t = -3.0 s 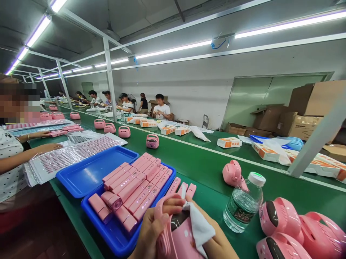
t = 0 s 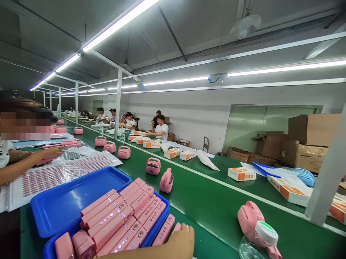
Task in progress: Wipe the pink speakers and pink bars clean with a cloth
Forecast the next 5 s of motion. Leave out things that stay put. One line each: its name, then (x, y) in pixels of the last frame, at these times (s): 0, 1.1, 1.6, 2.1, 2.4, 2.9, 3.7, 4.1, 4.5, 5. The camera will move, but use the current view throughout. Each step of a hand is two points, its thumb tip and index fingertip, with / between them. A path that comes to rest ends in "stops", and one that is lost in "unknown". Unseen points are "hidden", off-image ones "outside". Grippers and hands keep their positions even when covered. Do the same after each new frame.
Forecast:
pink speaker with handle: (153, 166) (155, 163) (157, 169) (170, 249) outside outside outside outside outside outside
pink bar: (185, 229) (168, 188) stops
left hand: (189, 257)/(193, 233) (164, 165)/(162, 161) (161, 164)/(159, 162) (177, 212)/(169, 213) outside outside outside outside/(168, 253) outside/(169, 255) outside/(173, 257)

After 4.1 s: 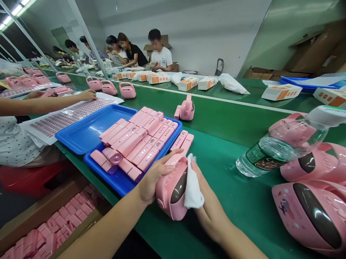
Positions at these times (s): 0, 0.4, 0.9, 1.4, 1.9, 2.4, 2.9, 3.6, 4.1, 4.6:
pink speaker with handle: (173, 189) (174, 190) (175, 189) (186, 205) (183, 209) (182, 203) (186, 205) (187, 209) (181, 196) (206, 193)
white cloth: (192, 187) (190, 195) (191, 192) (215, 187) (220, 194) (214, 196) (213, 205) (213, 217) (202, 187) (224, 176)
left hand: (173, 168)/(183, 151) (177, 168)/(185, 152) (182, 172)/(189, 153) (173, 177)/(184, 155) (161, 181)/(183, 153) (175, 181)/(187, 157) (183, 188)/(189, 163) (189, 193)/(193, 166) (174, 165)/(181, 154) (206, 169)/(198, 160)
right hand: (186, 203)/(187, 172) (189, 201)/(188, 171) (189, 201)/(187, 174) (207, 180)/(193, 170) (217, 195)/(198, 178) (202, 200)/(199, 172) (202, 210)/(196, 189) (203, 206)/(205, 187) (190, 213)/(195, 172) (231, 174)/(202, 174)

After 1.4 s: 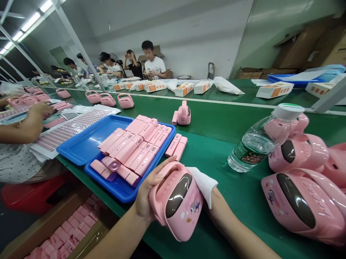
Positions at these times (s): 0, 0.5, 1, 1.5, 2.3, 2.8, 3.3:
pink speaker with handle: (177, 201) (172, 204) (172, 199) (176, 200) (177, 204) (173, 194) (194, 189)
white cloth: (204, 183) (208, 189) (203, 191) (202, 200) (200, 210) (192, 185) (209, 172)
left hand: (163, 176)/(174, 157) (149, 179)/(170, 154) (163, 179)/(175, 158) (172, 185)/(179, 164) (178, 189)/(183, 166) (165, 166)/(172, 156) (192, 167)/(186, 160)
right hand: (196, 178)/(184, 170) (204, 190)/(189, 177) (193, 196)/(189, 171) (193, 205)/(186, 186) (194, 202)/(191, 183) (182, 209)/(185, 171) (214, 170)/(191, 172)

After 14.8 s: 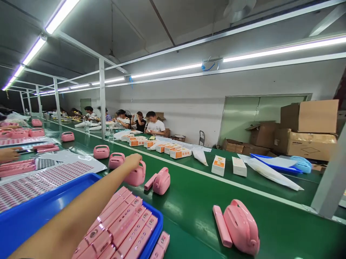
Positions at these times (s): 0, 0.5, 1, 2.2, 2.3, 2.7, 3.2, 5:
pink speaker with handle: (135, 174) outside hidden hidden hidden hidden hidden hidden
left hand: (142, 165)/(141, 162) outside unknown

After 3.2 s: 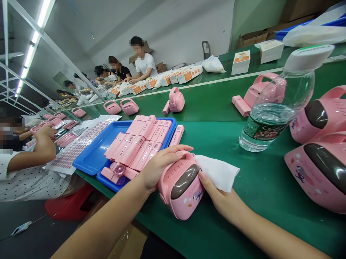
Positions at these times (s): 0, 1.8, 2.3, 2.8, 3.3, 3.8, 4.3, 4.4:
pink speaker with handle: (182, 187) (173, 187) (174, 185) stops
white cloth: (219, 173) (258, 86) (298, 54) (210, 118) (207, 122) (203, 124) (201, 121) (219, 115)
clear plastic bottle with green label: (273, 108) (253, 124) (223, 103) (141, 92) (94, 45) (84, 39) (113, 71) (139, 93)
left hand: (187, 154)/(193, 150) (171, 173)/(182, 162) unknown
right hand: (199, 172)/(192, 156) (283, 81)/(261, 65) (283, 49)/(279, 53) (197, 114)/(191, 115) (204, 116)/(200, 113) (201, 117)/(196, 113) (200, 113)/(195, 111) (209, 107)/(206, 105)

